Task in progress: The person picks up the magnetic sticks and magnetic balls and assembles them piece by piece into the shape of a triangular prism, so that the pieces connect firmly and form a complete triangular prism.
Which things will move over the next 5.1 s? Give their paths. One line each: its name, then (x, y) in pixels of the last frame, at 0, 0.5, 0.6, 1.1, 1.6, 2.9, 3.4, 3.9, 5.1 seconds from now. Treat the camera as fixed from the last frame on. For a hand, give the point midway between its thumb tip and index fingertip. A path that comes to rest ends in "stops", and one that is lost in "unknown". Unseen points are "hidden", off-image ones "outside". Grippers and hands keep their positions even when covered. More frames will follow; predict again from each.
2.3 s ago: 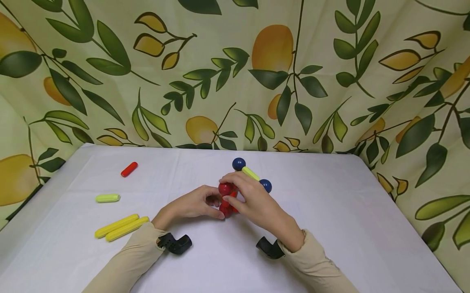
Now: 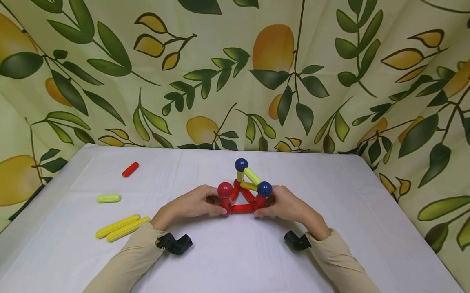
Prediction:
long yellow magnetic stick: (128, 230) (128, 230) (128, 230) (128, 230) (128, 230) (169, 217) (171, 219) (193, 220) (241, 221)
left hand: (229, 211) (217, 206) (214, 206) (195, 208) (177, 218) (179, 223) (176, 226) (200, 220) (243, 218)

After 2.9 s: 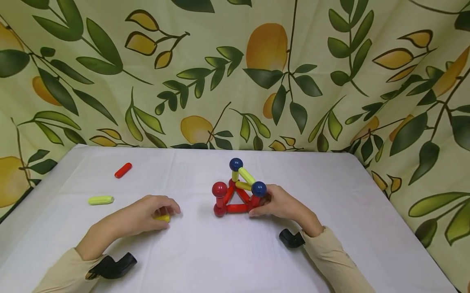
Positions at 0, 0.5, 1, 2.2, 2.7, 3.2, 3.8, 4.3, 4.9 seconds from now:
long yellow magnetic stick: (162, 218) (165, 220) (186, 221) (235, 221) (235, 214) (235, 204) (235, 200) stops
left hand: (173, 224) (170, 227) (195, 221) (238, 217) (239, 216) (239, 206) (238, 204) (237, 204) (236, 214)

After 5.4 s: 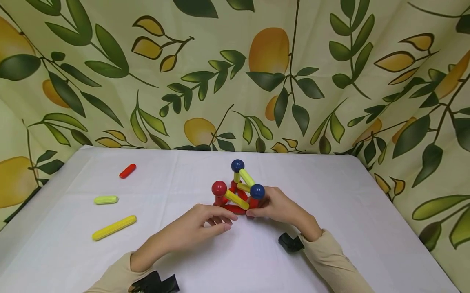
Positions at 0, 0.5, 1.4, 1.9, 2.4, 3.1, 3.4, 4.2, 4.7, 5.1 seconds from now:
short light green magnetic stick: (106, 199) (106, 199) (106, 199) (106, 199) (106, 199) (106, 199) (106, 199) (113, 199) (128, 194) (146, 191)
left hand: (235, 226) (214, 219) (180, 191) (174, 186) (149, 191) (128, 197) (122, 201) (116, 203) (134, 195) (150, 192)

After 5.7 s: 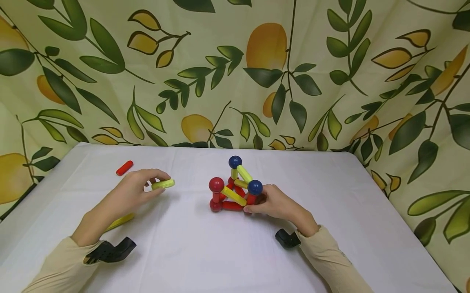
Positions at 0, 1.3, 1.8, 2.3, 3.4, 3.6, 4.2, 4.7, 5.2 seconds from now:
magnetic stick-and-ball prism frame: (235, 190) (237, 190) (237, 190) (238, 191) (239, 189) (241, 190) (243, 189) stops
red magnetic ball: (216, 185) (216, 185) (216, 185) (216, 185) (216, 185) (225, 186) (236, 196) (244, 194) (244, 194)
long yellow magnetic stick: (234, 196) (234, 196) (234, 196) (234, 196) (234, 196) (241, 197) (250, 196) (255, 191) (255, 191)
short light green magnetic stick: (163, 184) (206, 172) (222, 173) (236, 179) (239, 186) (243, 186) (251, 185) (255, 181) (255, 181)
left hand: (167, 187) (210, 175) (226, 177) (240, 184) (241, 190) (237, 185) (222, 175) (198, 182) (178, 189)
right hand: (248, 209) (249, 210) (249, 210) (248, 209) (249, 207) (253, 205) (258, 196) (265, 191) (264, 202)

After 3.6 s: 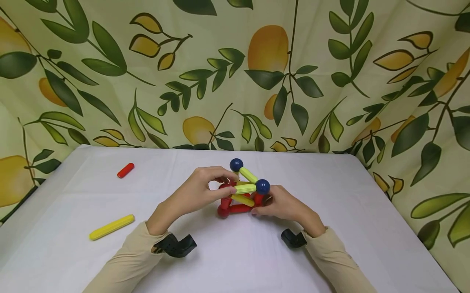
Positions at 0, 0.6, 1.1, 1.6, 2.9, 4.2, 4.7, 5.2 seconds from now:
red magnetic ball: (227, 188) (237, 198) (245, 196) (246, 196) (246, 196) (250, 199) stops
long yellow magnetic stick: (243, 199) (252, 198) (257, 193) (257, 193) (257, 193) hidden hidden hidden
short light green magnetic stick: (245, 189) (253, 188) (257, 183) stops
long yellow magnetic stick: (112, 227) (112, 227) (112, 227) hidden hidden (136, 213) (146, 210) (164, 204)
left hand: (239, 188) (224, 177) (199, 185) (180, 191) (149, 209) (147, 209) (152, 205) (163, 203)
right hand: (254, 207) (260, 198) (267, 194) (265, 204) (246, 216) (248, 219) stops

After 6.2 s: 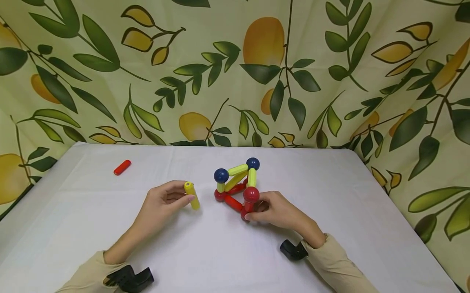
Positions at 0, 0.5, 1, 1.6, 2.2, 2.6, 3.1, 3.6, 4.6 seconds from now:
red magnetic ball: (251, 195) (251, 194) (251, 195) (251, 195) (252, 195) (252, 195) (252, 195) (255, 193) (260, 186)
long yellow magnetic stick: (192, 195) (218, 199) (231, 197) (234, 198) (233, 196) (233, 196) (233, 196) (235, 196) (240, 196)
left hand: (193, 195) (219, 198) (232, 196) (235, 196) (236, 198) (237, 202) (222, 199) (225, 189) (220, 196)
right hand: (247, 215) (247, 215) (247, 215) (246, 215) (247, 215) (247, 214) (247, 214) (250, 214) (252, 206)

